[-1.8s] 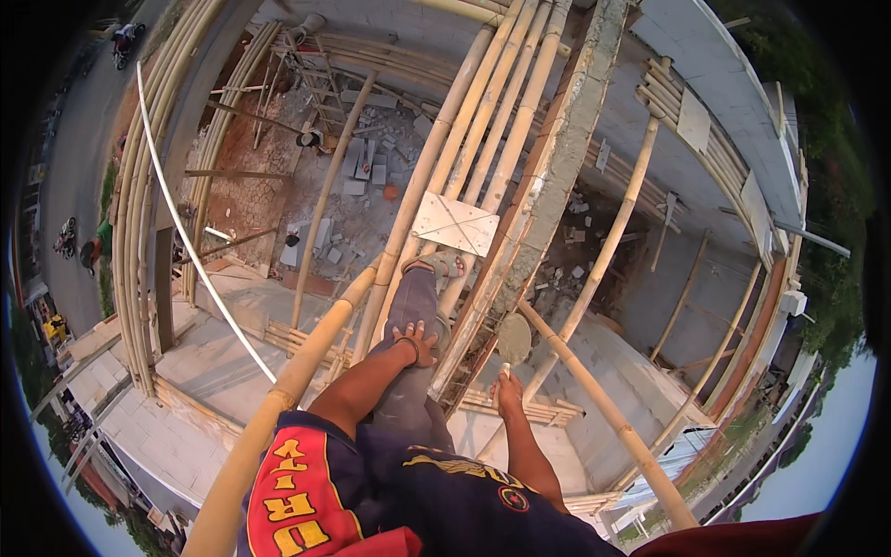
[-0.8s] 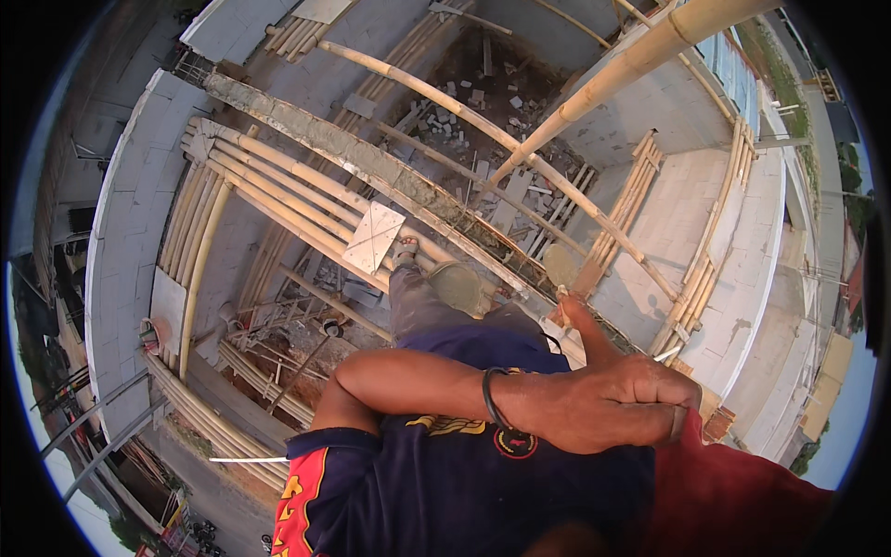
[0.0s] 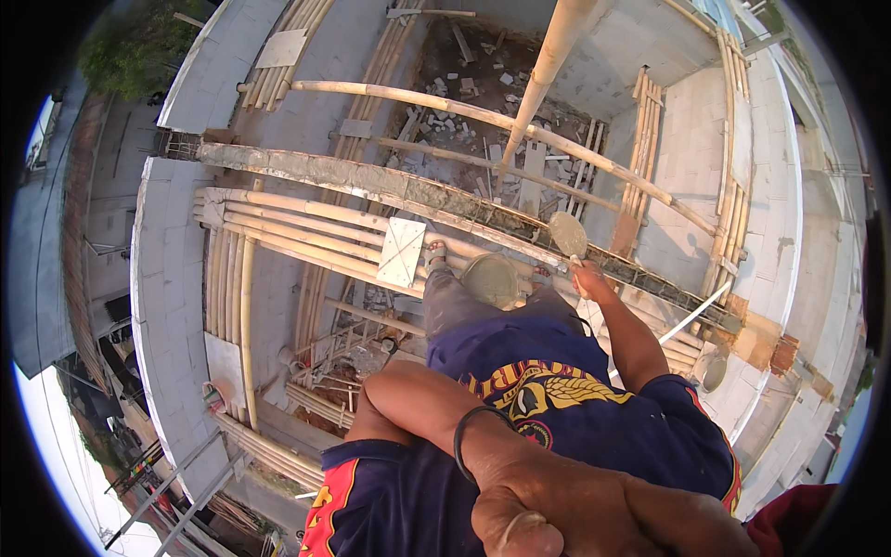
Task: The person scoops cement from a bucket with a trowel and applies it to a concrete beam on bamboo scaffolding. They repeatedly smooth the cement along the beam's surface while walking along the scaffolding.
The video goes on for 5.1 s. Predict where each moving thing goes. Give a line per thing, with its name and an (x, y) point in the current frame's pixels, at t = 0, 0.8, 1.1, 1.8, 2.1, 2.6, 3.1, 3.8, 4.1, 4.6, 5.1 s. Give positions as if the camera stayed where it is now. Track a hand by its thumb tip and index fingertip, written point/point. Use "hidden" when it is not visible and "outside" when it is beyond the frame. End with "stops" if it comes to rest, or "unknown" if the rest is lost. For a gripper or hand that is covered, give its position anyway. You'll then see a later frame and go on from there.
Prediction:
round-bladed trowel with wooden handle: (569, 238) (571, 233) (526, 226) (474, 268) (453, 254) (411, 222) (438, 206) (442, 215) (438, 233) (451, 242) (456, 240)
white cement bucket: (490, 280) (490, 280) (490, 280) (492, 297) (490, 263) (445, 226) (432, 225) (434, 224) (436, 227) (448, 234) (454, 236)
left hand: (571, 533)/outside (440, 299)/(432, 298) (472, 298)/(476, 301) (475, 321)/(487, 324) (467, 311)/(479, 307) (422, 268)/(436, 261) (419, 240)/(423, 242) (417, 242)/(424, 242) (423, 243)/(429, 244) (436, 250)/(439, 251) (441, 251)/(444, 254)
right hand: (571, 265)/(573, 270) (563, 256)/(572, 241) (532, 255)/(540, 254) (488, 290)/(491, 286) (472, 278)/(476, 274) (432, 251)/(433, 242) (461, 214)/(465, 203) (466, 208)/(464, 200) (464, 223)/(462, 217) (475, 231)/(470, 225) (479, 230)/(474, 224)

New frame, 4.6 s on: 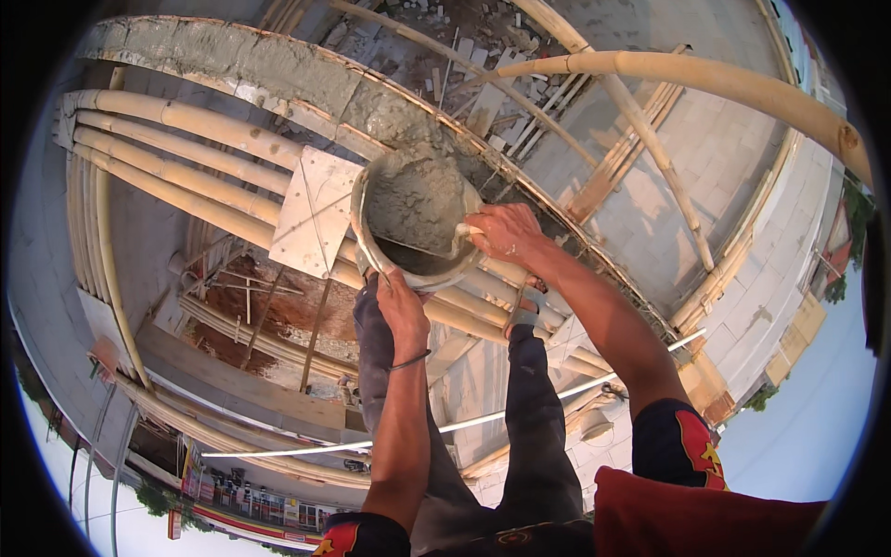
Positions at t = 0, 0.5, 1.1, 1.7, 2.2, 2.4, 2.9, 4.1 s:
round-bladed trowel with wooden handle: (425, 249) (434, 244) (448, 230) (458, 237) (511, 243) (487, 282) (500, 241) (491, 246)
white cement bucket: (418, 219) (429, 226) (434, 231) (447, 243) (483, 258) (485, 257) (489, 253) (504, 248)
left hand: (391, 265)/(394, 257) (402, 271)/(403, 264) (400, 273)/(407, 269) (412, 285)/(425, 282) (446, 290)/(455, 293) (452, 290)/(459, 293) (461, 283)/(467, 286) (486, 273)/(486, 276)
right hand: (479, 242)/(470, 220) (485, 237)/(477, 218) (502, 231)/(494, 213) (503, 245)/(502, 233) (548, 267)/(549, 249) (527, 279)/(520, 266) (541, 270)/(543, 253) (529, 252)/(525, 237)

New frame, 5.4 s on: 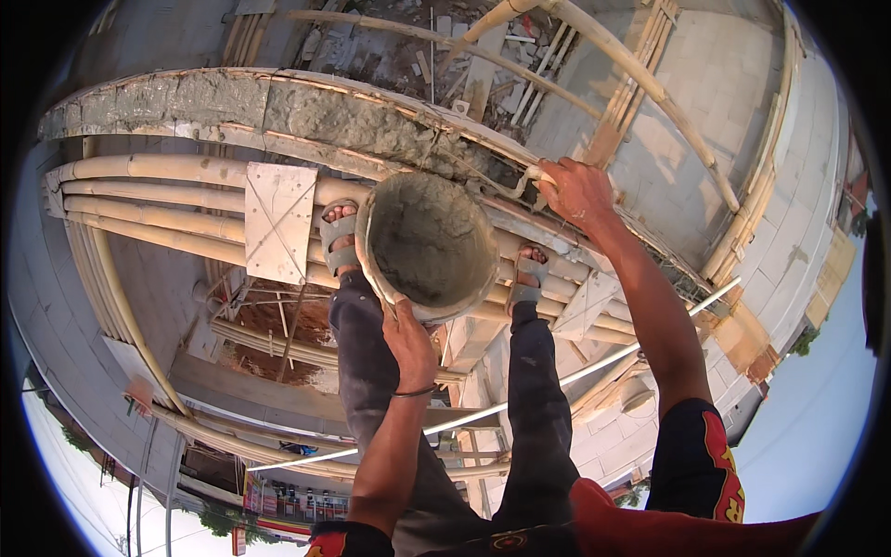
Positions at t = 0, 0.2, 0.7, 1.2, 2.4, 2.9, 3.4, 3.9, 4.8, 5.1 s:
round-bladed trowel with wooden handle: (494, 182) (482, 174) (444, 265) (462, 232) (442, 137) (284, 89) (445, 140) (242, 76) (228, 83) (350, 107)
white cement bucket: (425, 245) (417, 242) (426, 232) (445, 231) (344, 231) (303, 243) (306, 237) (281, 241) (253, 234) (274, 232)
left hand: (401, 297)/(409, 288) (391, 295)/(401, 285) (407, 276)/(416, 286) (411, 270)/(418, 281) (315, 288)/(333, 281) (291, 300)/(307, 291) (298, 293)/(315, 287) (281, 296)/(301, 292) (256, 290)/(277, 285) (268, 289)/(287, 282)
right hand: (538, 184)/(538, 169) (531, 182)/(535, 170) (496, 247)/(511, 243) (506, 234)/(511, 218) (513, 136)/(492, 125) (344, 72)/(329, 64) (492, 122)/(476, 111) (288, 39)/(265, 39) (264, 57)/(261, 46) (406, 95)/(394, 81)

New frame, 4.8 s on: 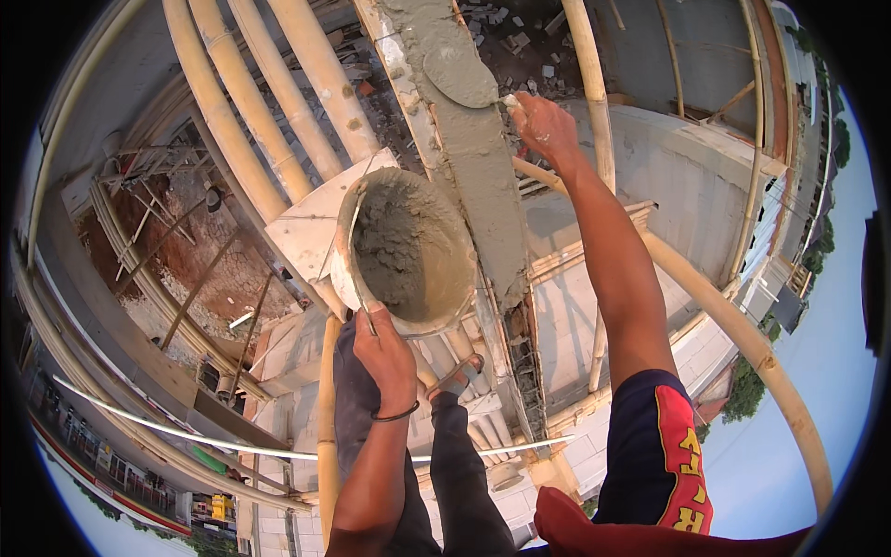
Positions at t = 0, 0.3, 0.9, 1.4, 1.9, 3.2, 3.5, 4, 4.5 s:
round-bladed trowel with wooden handle: (465, 78) (498, 204) (513, 338) (510, 346) (540, 349) (478, 243) (478, 89) (460, 84) (441, 56)
white cement bucket: (405, 251) (418, 263) (445, 295) (473, 337) (509, 365) (426, 306) (344, 292) (318, 304) (334, 289)
left hand: (376, 306)/(384, 309) (381, 310)/(386, 310) (412, 326)/(401, 311) (449, 367)/(435, 353) (488, 379)/(473, 376) (392, 353)/(389, 344) (325, 342)/(319, 332) (295, 354)/(294, 345) (306, 347)/(302, 337)
right hand: (517, 117)/(520, 102) (540, 242)/(540, 224) (510, 378)/(519, 371) (502, 381)/(505, 378) (542, 386)/(550, 374) (521, 299)/(510, 282) (483, 152)/(490, 134) (480, 134)/(479, 139) (454, 102)/(445, 112)

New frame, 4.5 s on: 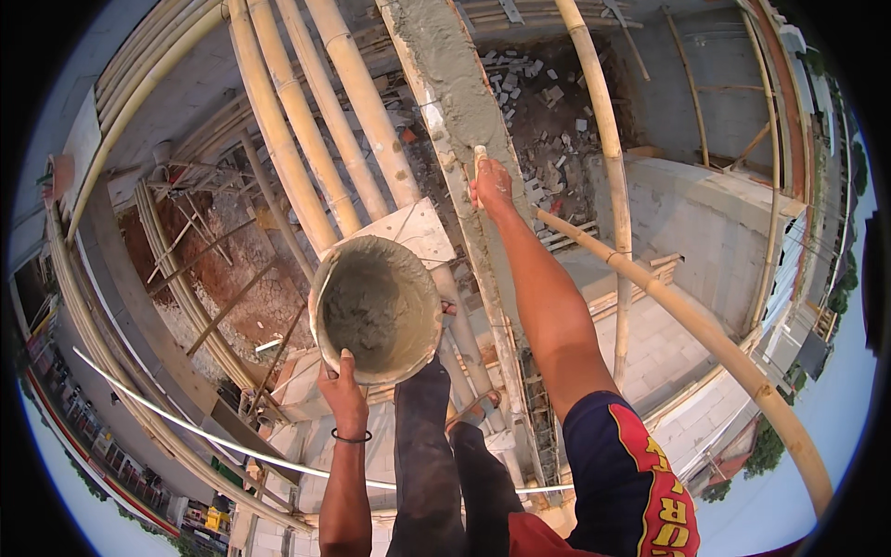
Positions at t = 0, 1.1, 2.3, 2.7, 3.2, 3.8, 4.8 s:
round-bladed trowel with wooden handle: (475, 123) (392, 220) (490, 86) (455, 81) (450, 89) (461, 84) (405, 22)
white cement bucket: (376, 309) (371, 191) (274, 191) (221, 132) (259, 42) (297, 15) outside
left hand: (347, 353)/(344, 346) (342, 227)/(338, 232) (223, 224)/(227, 222) (162, 164)/(170, 165) (189, 47)/(197, 53) (248, 13)/(247, 24) outside/(281, 3)
right hand: (484, 163)/(477, 171) (432, 254)/(441, 255) (486, 128)/(496, 131) (441, 116)/(442, 133) (410, 114)/(394, 121) (425, 112)/(429, 129) (411, 44)/(425, 40)

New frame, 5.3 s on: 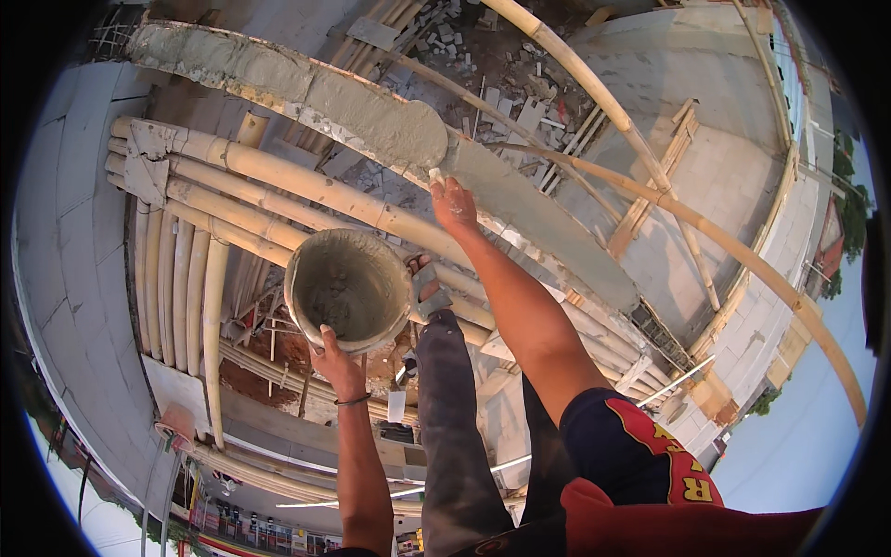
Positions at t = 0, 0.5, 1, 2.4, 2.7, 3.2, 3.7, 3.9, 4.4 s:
round-bladed trowel with wooden handle: (425, 141) (422, 141) (522, 207) (305, 122) (312, 107) (278, 124) (294, 161) (324, 130) (295, 183)
white cement bucket: (348, 290) (337, 283) (322, 284) (241, 172) (251, 158) (273, 136) (258, 146) (256, 150) (282, 140)
left hand: (324, 326)/(318, 317) (310, 326)/(303, 315) (297, 327)/(291, 318) (205, 200)/(209, 207) (229, 170)/(229, 181) (226, 168)/(224, 183) (239, 176)/(239, 185) (251, 172)/(248, 177) (246, 179)/(251, 190)
right hand: (435, 188)/(445, 192) (417, 185)/(416, 196) (503, 254)/(509, 252) (337, 180)/(347, 166) (348, 154)/(349, 142) (319, 180)/(317, 157) (345, 190)/(333, 161) (355, 172)/(351, 150) (353, 215)/(349, 217)

